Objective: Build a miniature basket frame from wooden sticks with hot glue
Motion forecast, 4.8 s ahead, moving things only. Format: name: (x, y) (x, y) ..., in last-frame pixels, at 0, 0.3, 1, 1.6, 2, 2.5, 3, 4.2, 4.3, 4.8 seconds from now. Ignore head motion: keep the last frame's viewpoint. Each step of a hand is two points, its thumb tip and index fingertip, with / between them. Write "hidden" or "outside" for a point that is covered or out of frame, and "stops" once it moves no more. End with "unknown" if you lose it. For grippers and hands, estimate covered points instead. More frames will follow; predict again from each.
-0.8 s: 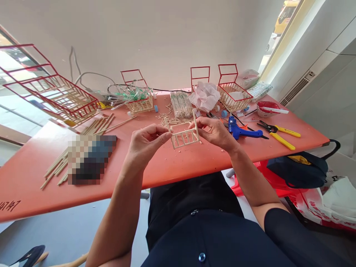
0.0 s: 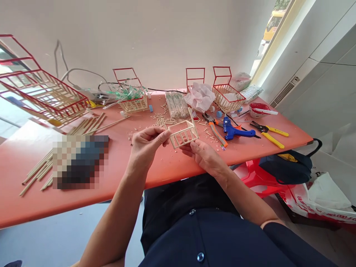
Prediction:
left hand: (173, 131)/(167, 135) (175, 133)/(170, 137) (178, 135)/(173, 139) (177, 136)/(173, 139) (178, 137)/(173, 140) (178, 137)/(174, 140) (178, 136)/(172, 139) stops
right hand: (190, 142)/(184, 144) (183, 140)/(178, 145) (180, 141)/(177, 151) (180, 141)/(175, 148) (181, 140)/(176, 150) (182, 140)/(175, 148) (180, 140)/(178, 152) (180, 141)/(177, 152) (180, 141)/(177, 152) (178, 143)/(176, 150)

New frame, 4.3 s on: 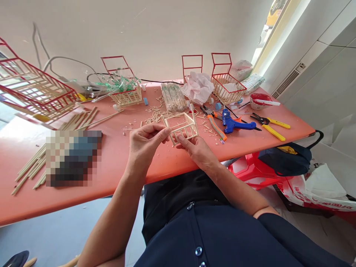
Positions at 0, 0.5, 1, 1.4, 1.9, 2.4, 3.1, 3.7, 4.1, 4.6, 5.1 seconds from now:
small unpainted wooden basket frame: (181, 127) (181, 127) (182, 127) (181, 127) (181, 127) (170, 124) (176, 127) (180, 120) (178, 122) (176, 123) (175, 125)
left hand: (171, 129)/(168, 133) (171, 129)/(168, 132) (170, 130)/(169, 133) (169, 129)/(168, 132) (171, 129)/(168, 133) (158, 122)/(156, 126) (163, 123)/(162, 124) (173, 135)/(169, 133) (173, 133)/(168, 136) (169, 129)/(167, 132) (169, 129)/(167, 130)
right hand: (177, 135)/(175, 147) (174, 138)/(173, 145) (173, 138)/(174, 147) (173, 139)/(173, 147) (173, 139)/(173, 145) (199, 132)/(194, 133) (185, 122)/(190, 128) (193, 115)/(197, 123) (189, 122)/(193, 127) (187, 124)/(192, 126) (185, 127)/(191, 129)

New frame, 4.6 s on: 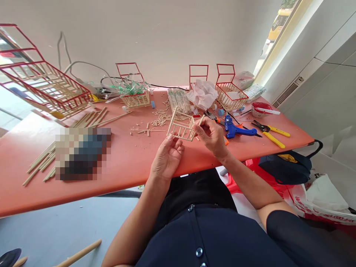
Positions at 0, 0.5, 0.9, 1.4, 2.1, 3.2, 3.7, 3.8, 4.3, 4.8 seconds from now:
right hand: (193, 128)/(196, 130) (190, 130)/(195, 133) stops

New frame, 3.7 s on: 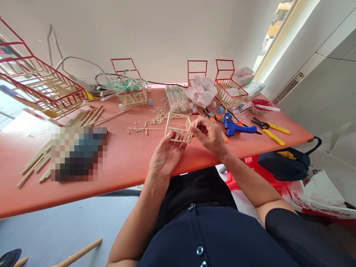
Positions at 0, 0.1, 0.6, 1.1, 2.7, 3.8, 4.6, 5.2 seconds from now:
small unpainted wooden basket frame: (180, 128) (180, 128) (179, 127) (180, 128) (182, 124) (170, 135) (183, 127) (180, 134)
left hand: (174, 131)/(171, 132) (174, 131)/(172, 132) (172, 132)/(171, 132) (173, 131)/(171, 133) (157, 140)/(158, 142) unknown
right hand: (188, 129)/(194, 132) (188, 129)/(194, 132) (188, 130)/(194, 133) (188, 130)/(194, 133) (188, 129)/(195, 133) (176, 124)/(182, 127) (192, 119)/(195, 122) (187, 126)/(191, 131)

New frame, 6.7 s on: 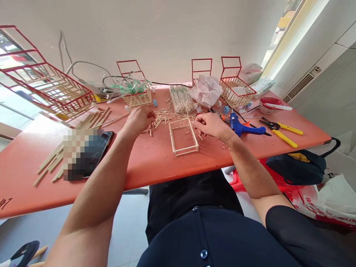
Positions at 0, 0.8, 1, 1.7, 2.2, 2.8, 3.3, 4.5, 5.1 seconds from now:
small unpainted wooden basket frame: (183, 136) (183, 136) (183, 136) (183, 136) (180, 133) (176, 132) stops
short wooden stick piece: hidden (153, 111) (148, 110) (131, 138) (153, 140) (179, 143) stops
left hand: (153, 120)/(154, 120) (153, 113)/(151, 113) (147, 114)/(145, 114) (131, 142)/(126, 141) unknown
right hand: (192, 123)/(196, 129) (194, 120)/(195, 125) (195, 121)/(193, 122) (197, 148)/(189, 143) (189, 144)/(189, 140) (181, 143)/(184, 140) stops

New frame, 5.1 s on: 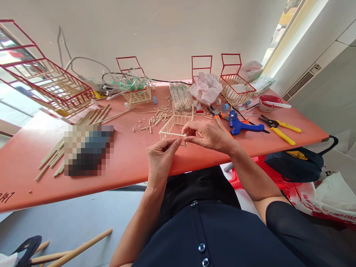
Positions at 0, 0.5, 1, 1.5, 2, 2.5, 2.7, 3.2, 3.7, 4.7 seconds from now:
small unpainted wooden basket frame: (176, 128) (180, 125) (187, 127) stops
short wooden stick piece: (180, 139) (177, 138) (175, 140) (160, 108) (160, 105) (174, 111) (179, 116) stops
blue hot glue gun: (239, 125) (239, 125) (239, 125) (238, 125) (242, 122) (244, 93) (215, 110) (212, 113) stops
left hand: (182, 139)/(181, 140) (180, 139)/(178, 140) (176, 140)/(176, 142) (165, 111)/(161, 113) (166, 105)/(161, 109) (176, 114)/(174, 116) (178, 118)/(178, 119) stops
right hand: (182, 140)/(184, 138) (186, 137)/(187, 136) (201, 137)/(194, 131) (246, 129)/(241, 118) (245, 127)/(242, 118) (240, 103)/(230, 108) (216, 118)/(214, 125) (215, 119)/(213, 130) (214, 119)/(217, 130) (214, 117)/(217, 129)

